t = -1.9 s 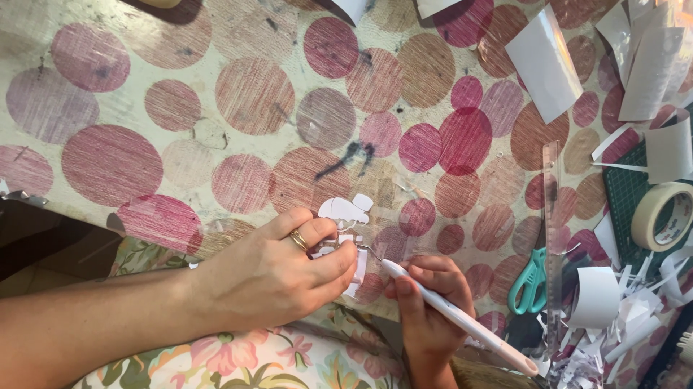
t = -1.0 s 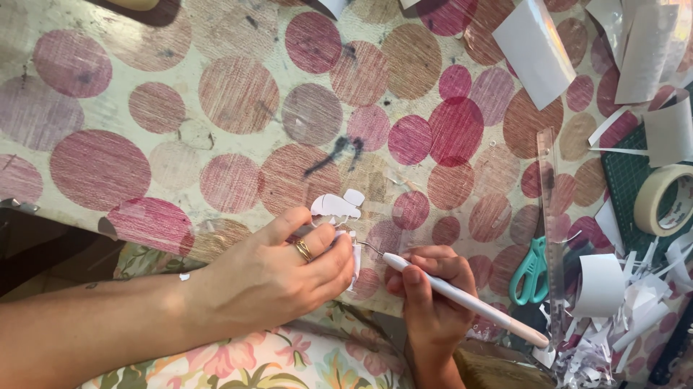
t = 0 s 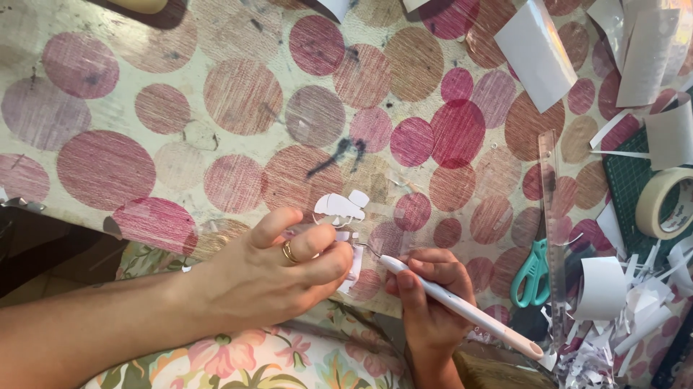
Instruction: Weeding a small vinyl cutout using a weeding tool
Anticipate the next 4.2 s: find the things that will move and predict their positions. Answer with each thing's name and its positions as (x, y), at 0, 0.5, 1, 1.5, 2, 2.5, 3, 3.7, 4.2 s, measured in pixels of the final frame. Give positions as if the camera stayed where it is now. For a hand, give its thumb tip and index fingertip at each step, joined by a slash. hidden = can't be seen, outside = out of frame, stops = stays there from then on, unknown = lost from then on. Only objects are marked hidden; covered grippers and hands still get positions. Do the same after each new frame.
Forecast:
white weeding tool: (453, 301) (450, 304) (452, 304) (455, 298) (461, 295) (457, 299) (387, 338) (389, 360) (376, 342)
white vinyl cutout: (342, 238) (343, 237) (345, 236) (350, 237) (351, 237) (348, 238) (352, 252) (349, 264) (345, 261)
left hand: (335, 273)/(335, 259) (331, 273)/(340, 267) (332, 276)/(345, 266) (333, 270)/(347, 263) (330, 272)/(348, 261) (340, 271)/(352, 260) (329, 272)/(346, 256) (325, 261)/(337, 253) (324, 261)/(342, 246)
right hand: (406, 272)/(417, 274) (402, 273)/(412, 276) (402, 272)/(412, 273) (401, 270)/(413, 268) (414, 268)/(419, 265) (407, 268)/(415, 268) (339, 322)/(369, 288) (376, 303)/(378, 294) (357, 279)/(369, 260)

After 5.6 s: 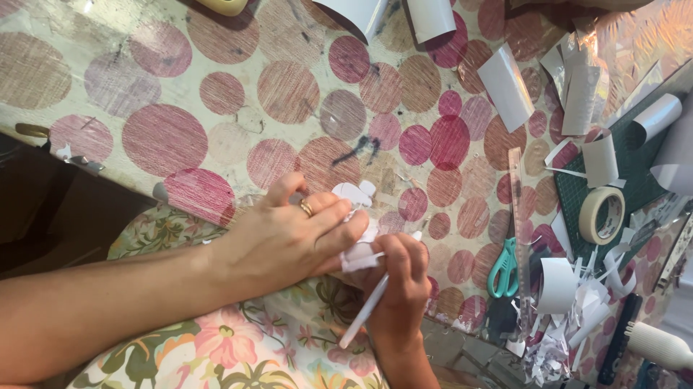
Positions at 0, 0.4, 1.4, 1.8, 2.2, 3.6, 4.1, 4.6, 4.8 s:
white weeding tool: (379, 290) (377, 293) (381, 299) (379, 304) (379, 304) (378, 306) (378, 307) (383, 307) (387, 317)
left hand: (344, 251)/(360, 218) (332, 262)/(369, 204) (334, 263)/(364, 198) (335, 261)/(365, 197) (337, 261)/(366, 197) (330, 265)/(353, 207) (331, 262)/(354, 207) (330, 268)/(353, 207) (328, 268)/(352, 208)
right hand: (374, 250)/(379, 246) (375, 257)/(367, 246) (384, 268)/(373, 257) (381, 271)/(373, 258) (379, 274)/(372, 260) (376, 272)/(371, 264) (377, 275)/(372, 264) (383, 277)/(382, 261) (370, 275)/(374, 267)

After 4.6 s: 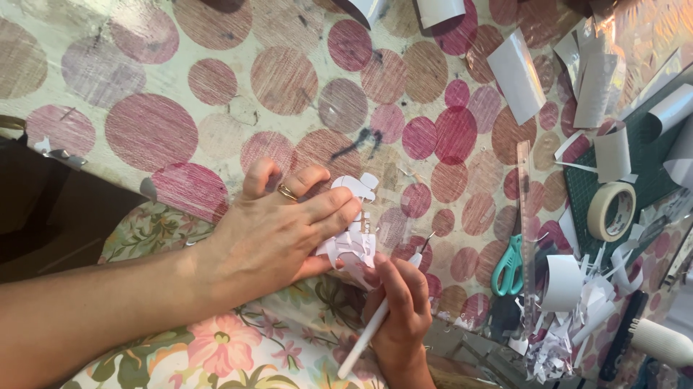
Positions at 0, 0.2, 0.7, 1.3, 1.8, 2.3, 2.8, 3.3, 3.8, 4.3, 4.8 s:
white weeding tool: (383, 309) (387, 320) (410, 332) (445, 271) (442, 270) (445, 263) (442, 267) stops
left hand: (329, 268)/(353, 205) (327, 267)/(352, 207) (331, 263)/(351, 207) (328, 256)/(343, 213) stops
right hand: (384, 278)/(383, 261) (371, 275)/(375, 267) (389, 319)/(406, 287) (391, 243)/(399, 242) (389, 244)/(396, 242) (393, 239)/(401, 243) (389, 241)/(400, 247) (388, 244)/(398, 247) (395, 241)/(403, 247) (389, 243)/(401, 251) (394, 241)/(400, 243)

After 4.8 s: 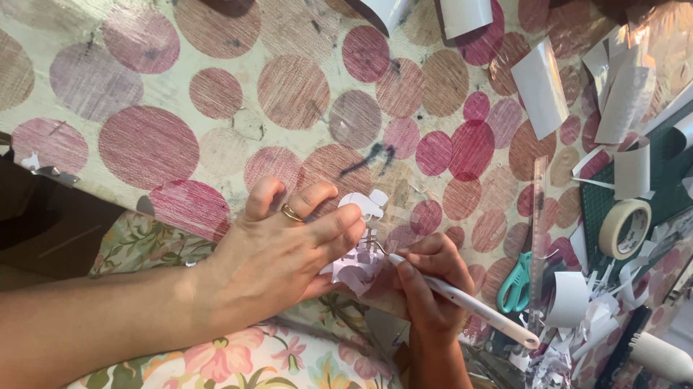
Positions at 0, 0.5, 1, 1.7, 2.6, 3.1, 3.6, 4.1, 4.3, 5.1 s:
white weeding tool: (456, 296) (456, 300) (458, 300) (451, 300) (454, 300) (457, 302) (458, 303) (459, 302) (460, 301) (393, 313)
right hand: (403, 262)/(410, 265) (399, 265)/(413, 274) (403, 267)/(413, 273) (397, 265)/(411, 272) (400, 263)/(413, 273) (401, 266)/(413, 275) (401, 265)/(417, 277) (402, 269)/(417, 278) (407, 268)/(418, 276) (356, 278)/(377, 243)

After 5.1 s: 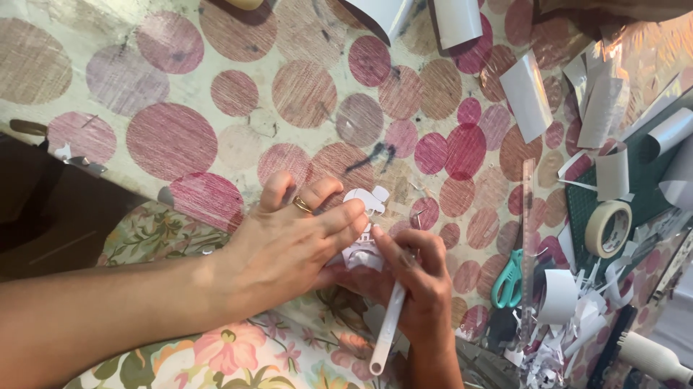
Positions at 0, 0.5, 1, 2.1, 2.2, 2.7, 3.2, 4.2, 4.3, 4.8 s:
white weeding tool: (396, 299) (386, 318) (386, 319) (389, 322) (389, 322) (389, 323) (389, 324) (405, 332) (402, 333) (390, 343)
left hand: (350, 270)/(361, 221) (346, 276)/(361, 223) (347, 270)/(359, 221) (347, 273)/(357, 221) (347, 272)/(358, 221) (348, 273)/(358, 220) (346, 272)/(360, 220) (344, 275)/(360, 221) (344, 275)/(360, 222) (337, 277)/(361, 220)
right hand: (360, 268)/(380, 234) (374, 270)/(377, 253) (363, 271)/(378, 258) (380, 278)/(378, 264) (377, 278)/(378, 263) (383, 281)/(377, 265) (380, 280)/(377, 269) (390, 280)/(390, 268) (388, 278)/(387, 263) (370, 293)/(369, 288)

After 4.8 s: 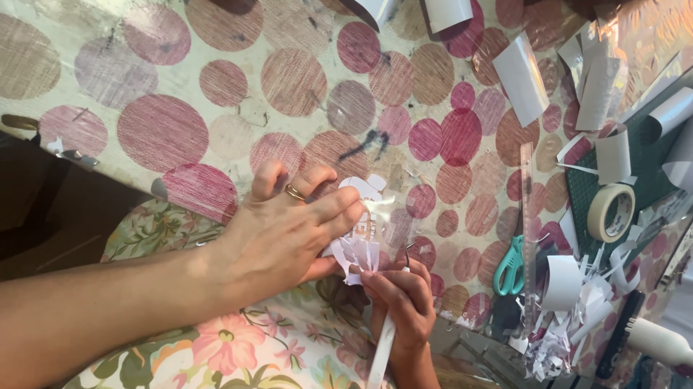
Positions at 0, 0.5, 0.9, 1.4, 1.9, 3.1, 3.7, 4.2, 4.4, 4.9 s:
white weeding tool: (389, 330) (395, 331) (411, 352) (463, 327) (442, 292) (385, 309) (411, 267) (481, 355) (432, 377) (418, 348)
left hand: (335, 267)/(357, 210) (336, 271)/(356, 210) (344, 264)/(356, 209) (334, 265)/(358, 209) (328, 254)/(360, 211) (340, 262)/(356, 207) (346, 269)/(355, 217) (335, 268)/(355, 213) (337, 269)/(355, 214) (344, 267)/(356, 213)
right hand: (367, 281)/(367, 276) (375, 281)/(371, 280) (392, 332)/(402, 298) (443, 301)/(435, 294) (374, 260)/(391, 262) (359, 277)/(370, 263) (388, 210)/(394, 208) (453, 293)/(456, 300) (379, 345)/(396, 341) (377, 299)/(389, 306)

